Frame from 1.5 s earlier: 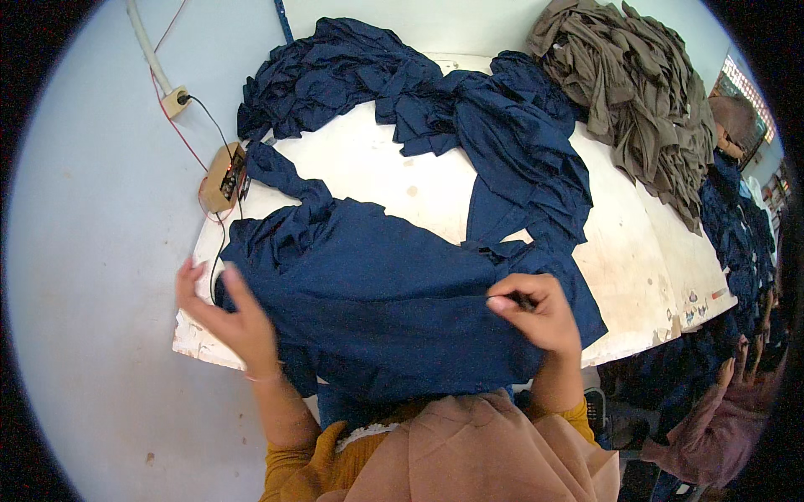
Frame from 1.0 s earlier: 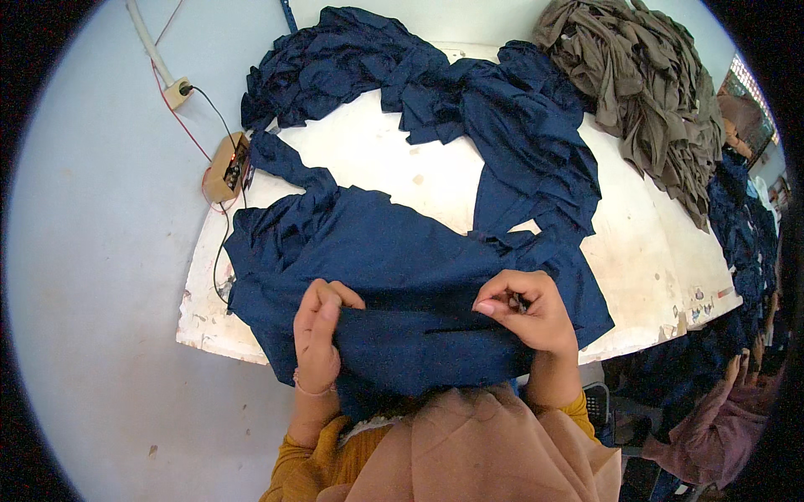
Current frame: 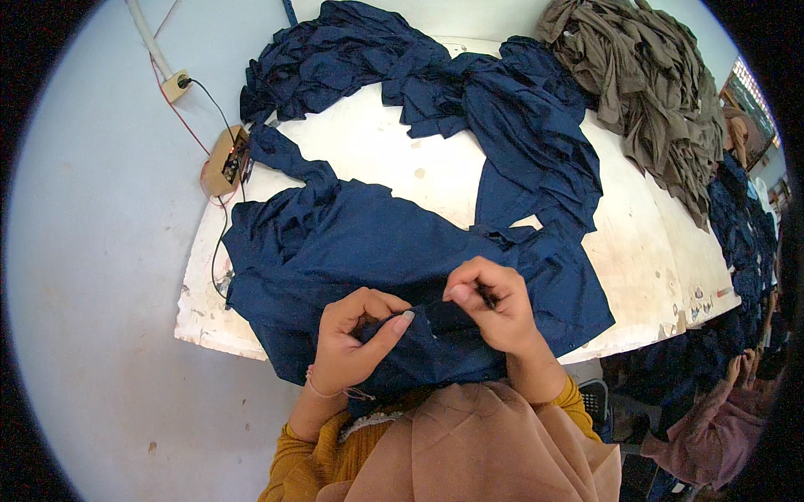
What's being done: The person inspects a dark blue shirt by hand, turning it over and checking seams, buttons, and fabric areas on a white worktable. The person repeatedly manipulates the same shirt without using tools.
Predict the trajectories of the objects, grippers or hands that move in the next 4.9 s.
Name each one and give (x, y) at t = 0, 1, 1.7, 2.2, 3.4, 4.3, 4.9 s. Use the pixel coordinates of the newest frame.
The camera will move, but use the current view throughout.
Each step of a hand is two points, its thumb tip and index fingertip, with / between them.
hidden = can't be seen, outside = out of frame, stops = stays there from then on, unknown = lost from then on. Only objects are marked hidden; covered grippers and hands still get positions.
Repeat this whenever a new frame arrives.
small black thread snips: (486, 296) (457, 308) (473, 306) (470, 323) (442, 312) (442, 315) (470, 299)
left hand: (404, 319)/(389, 325) (410, 318)/(401, 317) (419, 314)/(420, 294) (419, 314)/(420, 300) (424, 324)/(423, 315) stops
right hand: (445, 294)/(447, 288) (437, 312)/(432, 305) (435, 307)/(433, 304) (440, 311)/(436, 295) (447, 320)/(456, 308) (442, 324)/(457, 314) (444, 316)/(449, 301)

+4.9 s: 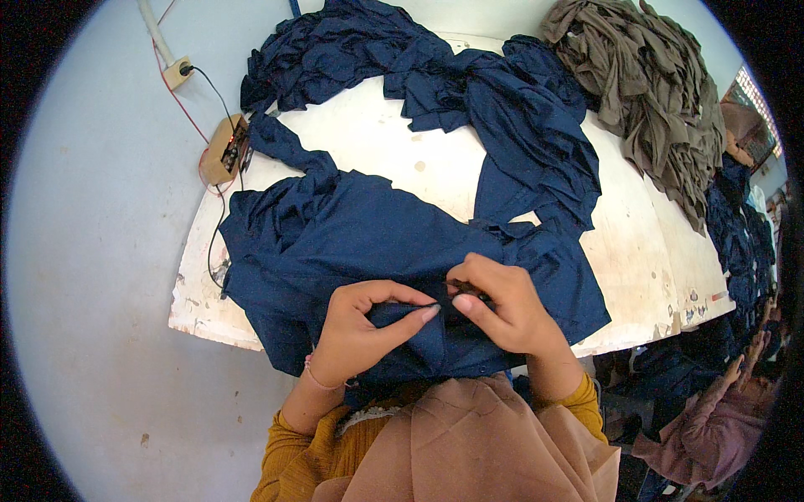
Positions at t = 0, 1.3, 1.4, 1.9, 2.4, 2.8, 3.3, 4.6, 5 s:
dark blue shirt: (402, 269) (392, 286) (397, 280) (398, 272) (398, 272) (397, 273) (394, 280) stops
small black thread snips: (469, 291) (553, 285) (527, 287) (498, 297) (436, 295) (445, 289) (497, 297) (446, 283) (469, 273)
left hand: (427, 314)/(425, 302) (182, 279)/(178, 275) (267, 265)/(239, 246) (429, 307)/(435, 300) (416, 306)/(419, 298) (415, 304)/(418, 297) (271, 270)/(276, 273) (370, 292)/(373, 297) (398, 306)/(375, 292)
right hand: (443, 307)/(448, 292) (523, 290)/(525, 288) (496, 292)/(500, 289) (460, 288)/(467, 284) (432, 307)/(440, 289) (434, 308)/(439, 284) (461, 311)/(461, 303) (414, 290)/(401, 262) (423, 276)/(418, 253)

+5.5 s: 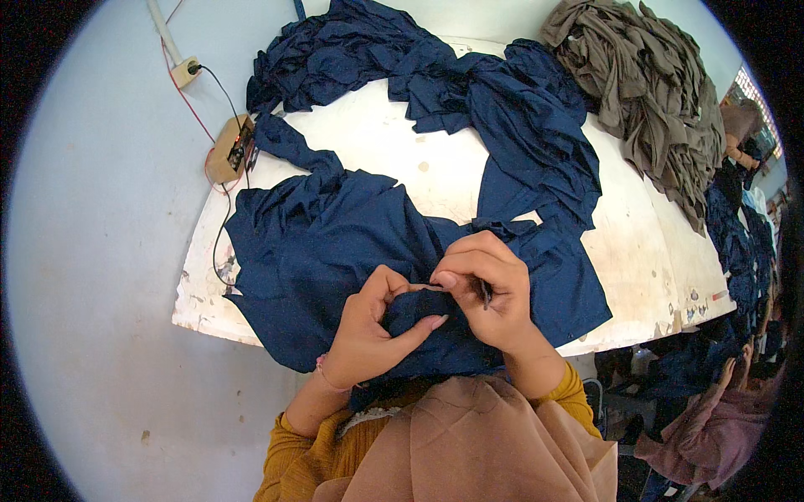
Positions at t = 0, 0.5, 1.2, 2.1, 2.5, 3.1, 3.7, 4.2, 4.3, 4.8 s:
dark blue shirt: (402, 270) (398, 252) (402, 254) (411, 277) (410, 272) (401, 286) (404, 288) (411, 282) (408, 284) (398, 289)
small black thread snips: (485, 292) (491, 285) hidden (546, 259) (504, 279) (559, 233) (534, 265) (477, 299) (482, 292) (509, 278)
left hand: (435, 319)/(413, 291) (433, 326)/(439, 265) (437, 328)/(447, 262) (422, 324)/(404, 241) (401, 317)/(385, 280) (230, 264)/(226, 265) (204, 238)/(195, 239) (348, 285)/(367, 289) (300, 282)/(307, 291) (192, 271)/(195, 283)
right hand: (433, 281)/(436, 271) (455, 296)/(462, 272) (445, 293)/(448, 286) (518, 241)/(521, 242) (470, 278)/(462, 234) (524, 236)/(528, 236) (496, 275)/(497, 273) (444, 316)/(440, 305) (449, 309)/(446, 298) (478, 297)/(482, 292)

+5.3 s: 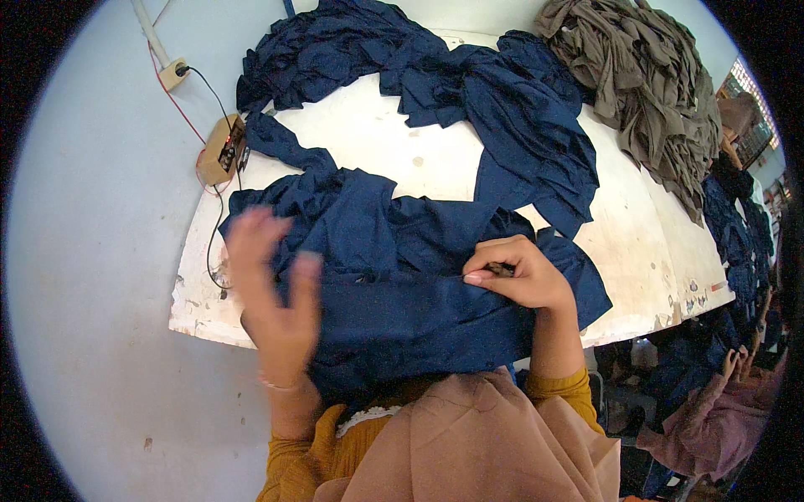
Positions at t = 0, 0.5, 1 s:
small black thread snips: (500, 269) (520, 248) (486, 274)
left hand: (319, 266)/(285, 227) (383, 277)/(404, 284) (426, 306)/(405, 294)
right hand: (468, 283)/(466, 277) (484, 242)/(478, 238) (450, 280)/(454, 276)

